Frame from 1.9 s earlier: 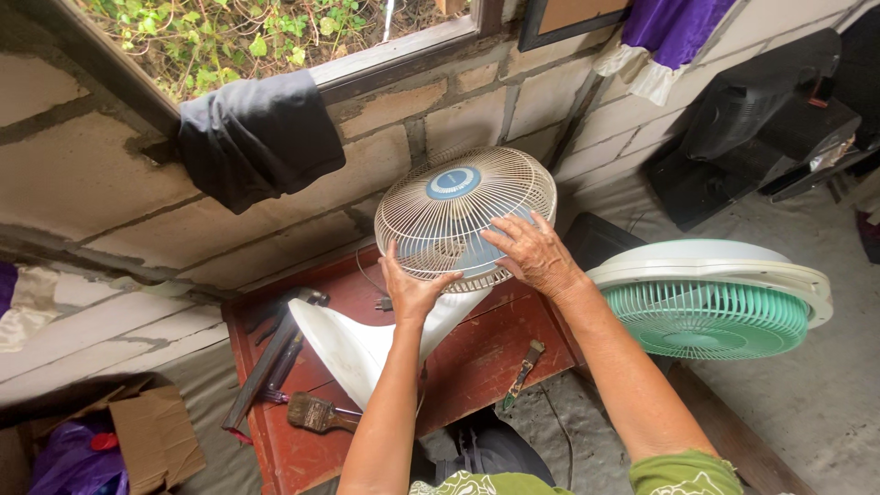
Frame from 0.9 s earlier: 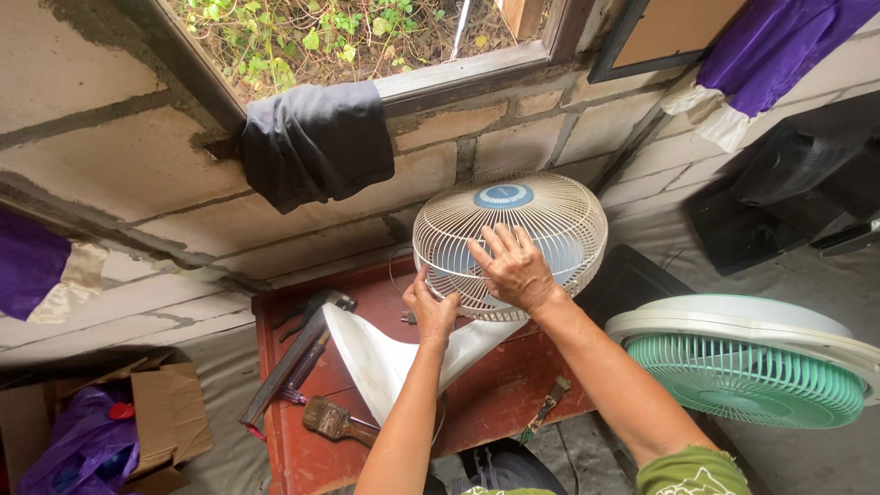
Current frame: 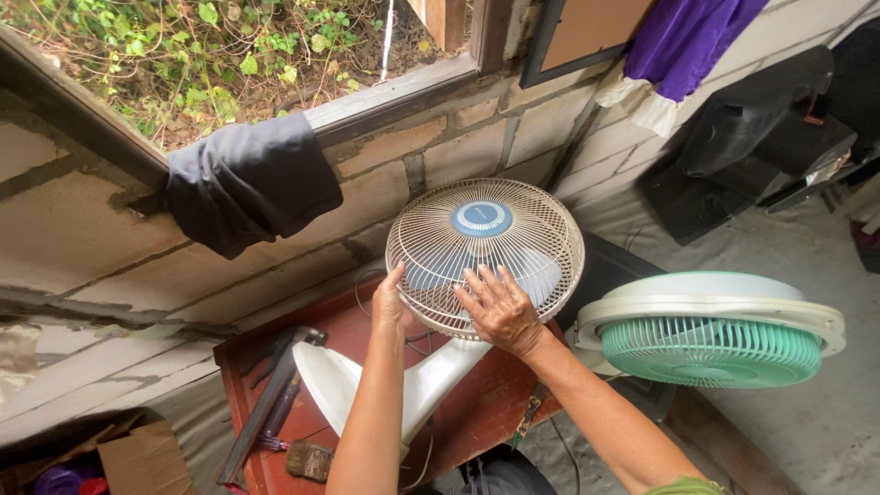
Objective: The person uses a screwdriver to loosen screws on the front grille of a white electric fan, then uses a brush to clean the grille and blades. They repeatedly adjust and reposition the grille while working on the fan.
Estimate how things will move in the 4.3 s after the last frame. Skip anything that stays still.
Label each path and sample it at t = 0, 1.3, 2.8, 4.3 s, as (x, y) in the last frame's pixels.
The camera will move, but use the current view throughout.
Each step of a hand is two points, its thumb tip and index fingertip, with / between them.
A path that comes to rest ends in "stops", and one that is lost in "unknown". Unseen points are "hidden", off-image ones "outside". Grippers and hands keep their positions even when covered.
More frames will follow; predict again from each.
white wire front grille with blue hub: (483, 242) (495, 300) (495, 317) (496, 332)
white electric table fan: (448, 341) (438, 368) (428, 370) (420, 368)
left hand: (401, 262)/(411, 260) (401, 346)/(401, 318) (405, 314)/(404, 321) (403, 312)/(405, 316)
right hand: (470, 303)/(458, 284) (578, 250)/(575, 257) (501, 214)/(511, 202) (440, 273)/(429, 263)

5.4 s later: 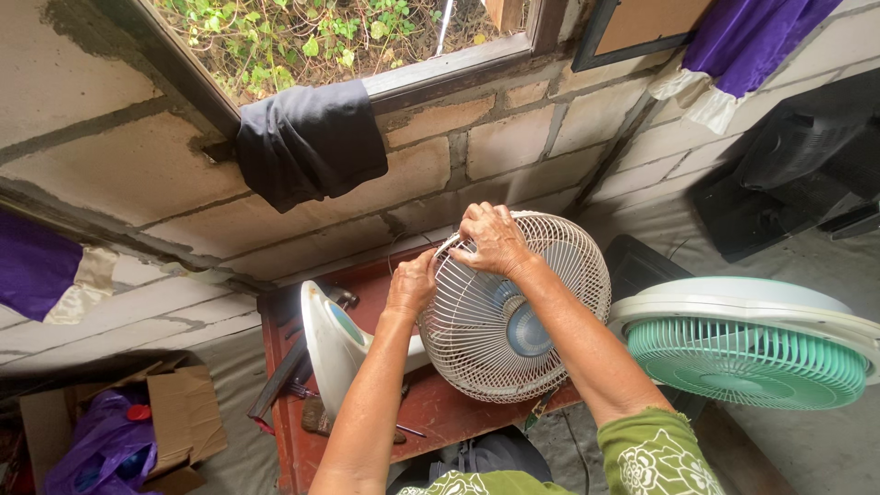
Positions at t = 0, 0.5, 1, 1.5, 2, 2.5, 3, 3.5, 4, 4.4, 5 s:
white electric table fan: (440, 330) (435, 327) (443, 329) (442, 327) (446, 330) (444, 331) (450, 335) (453, 330) (456, 327) stops
left hand: (435, 256)/(437, 247) (438, 256)/(440, 245) (441, 260)/(444, 240) (440, 251)/(442, 243) (442, 266)/(449, 248) (463, 281)/(445, 259) (472, 280)/(449, 261) (489, 246)/(454, 238) (500, 240)/(475, 219) (524, 240)/(482, 224) (526, 249)/(487, 225)
right hand: (452, 254)/(468, 244) (455, 249)/(465, 240) (479, 265)/(505, 225) (490, 269)/(522, 225) (507, 286)/(541, 243) (586, 281)/(611, 288) (598, 285)/(609, 287) (606, 277)/(603, 279) (583, 237)/(581, 235) (579, 238)/(576, 238) (567, 232)/(565, 231)

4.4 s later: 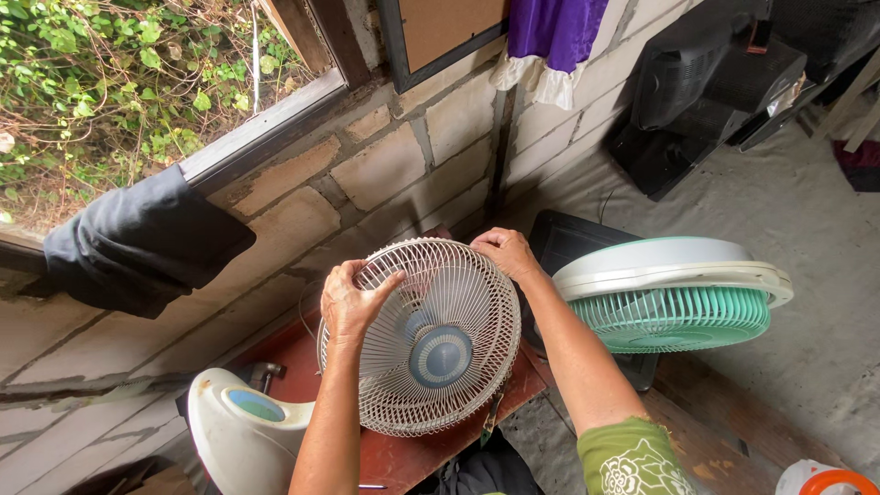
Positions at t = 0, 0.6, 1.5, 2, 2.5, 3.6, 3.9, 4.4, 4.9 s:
white wire front grille with blue hub: (429, 340) (428, 341) (429, 338) (429, 334) (432, 342) (431, 356) (401, 371) (349, 376) (271, 356)
left hand: (404, 273)/(365, 266) (410, 281)/(370, 265) (408, 277)/(378, 255) (404, 292)/(373, 266) (399, 297)/(374, 265) (371, 414)/(310, 357) (326, 413)/(283, 369) (244, 421)/(229, 403) (146, 447)/(157, 421)
right hand: (475, 245)/(475, 244) (460, 244)/(459, 242) (443, 242)/(442, 239) (442, 231)/(440, 229) (522, 244)/(507, 250) (522, 352)/(546, 317) (497, 351)/(519, 313) (446, 319)/(455, 286) (370, 288)/(368, 260)

